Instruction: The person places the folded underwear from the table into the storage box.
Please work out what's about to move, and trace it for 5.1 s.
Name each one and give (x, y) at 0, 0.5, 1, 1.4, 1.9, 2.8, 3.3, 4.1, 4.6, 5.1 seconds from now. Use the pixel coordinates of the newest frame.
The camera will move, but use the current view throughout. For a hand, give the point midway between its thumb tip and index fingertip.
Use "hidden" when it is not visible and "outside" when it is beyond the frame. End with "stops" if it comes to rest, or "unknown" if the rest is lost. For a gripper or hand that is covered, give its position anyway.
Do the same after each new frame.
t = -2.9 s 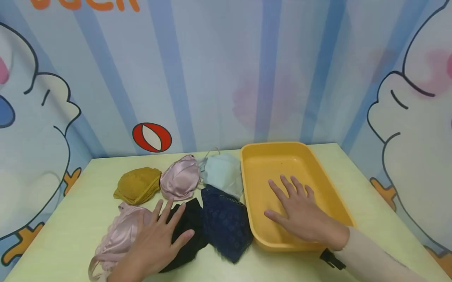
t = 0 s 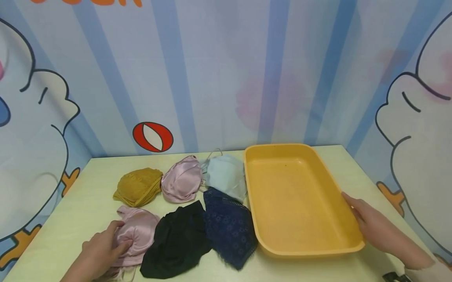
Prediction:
pink satin bra: (132, 237) (133, 233) (116, 221) (132, 212) (158, 207) (234, 185) (280, 164) (311, 209) (298, 225) (301, 225)
left hand: (137, 226) (134, 220) (112, 211) (126, 207) (147, 203) (222, 179) (256, 160) (293, 195) (285, 214) (285, 215)
right hand: (335, 198) (336, 197) (335, 198) (334, 196) (334, 193) (329, 186) stops

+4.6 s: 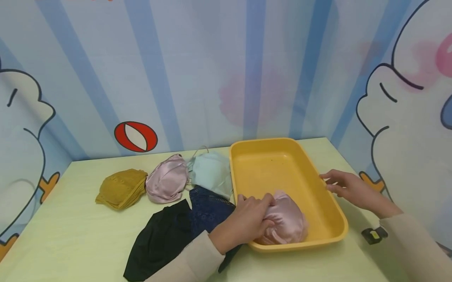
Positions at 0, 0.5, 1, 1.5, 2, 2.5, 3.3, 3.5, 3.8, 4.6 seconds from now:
left hand: (270, 209) (271, 210) (256, 202) (232, 201) (208, 202) (174, 208) (170, 220) (172, 220) (173, 220) (168, 214)

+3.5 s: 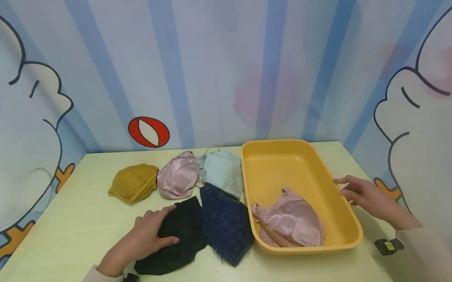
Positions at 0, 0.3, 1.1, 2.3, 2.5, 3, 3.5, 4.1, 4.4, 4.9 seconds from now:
black bra: (176, 237) (177, 236) (175, 227) (197, 193) (209, 192) (259, 193) (302, 200) (299, 223) (297, 223) (291, 221)
left hand: (182, 216) (183, 216) (178, 210) (191, 189) (201, 188) (244, 188) (286, 191) (295, 206) (292, 207) (272, 190)

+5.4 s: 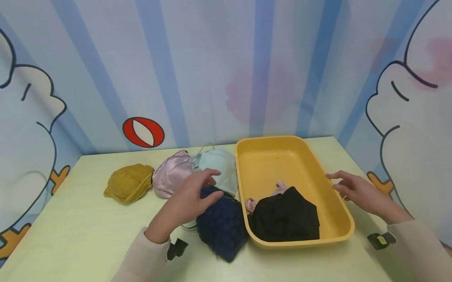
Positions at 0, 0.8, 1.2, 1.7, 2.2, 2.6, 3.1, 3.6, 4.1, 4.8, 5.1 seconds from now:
navy lace bra: (222, 224) (222, 224) (221, 220) (222, 218) (221, 216) (212, 208) (206, 196) (213, 179) (246, 161) (309, 186) (296, 200)
left hand: (222, 181) (204, 202) (209, 201) (213, 197) (217, 199) (211, 195) (201, 187) (204, 172) (235, 157) (299, 181) (293, 190)

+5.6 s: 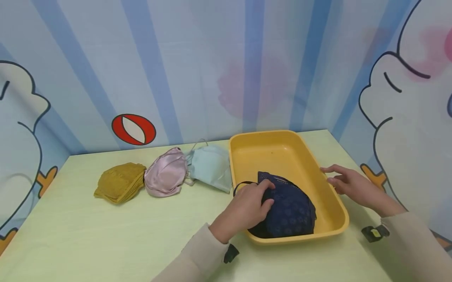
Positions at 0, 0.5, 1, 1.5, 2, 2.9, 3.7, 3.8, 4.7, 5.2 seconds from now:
mustard yellow bra: (120, 183) (120, 183) (120, 183) (120, 183) (120, 183) (120, 183) (121, 183) (122, 183) (118, 178) (112, 171)
left hand: (271, 190) (266, 189) (240, 177) (200, 177) (166, 176) (121, 174) (114, 175) (114, 175) (114, 170) (108, 163)

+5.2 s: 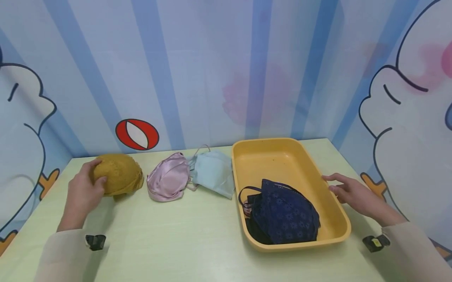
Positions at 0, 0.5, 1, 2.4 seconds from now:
mustard yellow bra: (117, 174) (114, 163) (122, 152) (209, 134)
left hand: (111, 165) (106, 156) (113, 148) (192, 133)

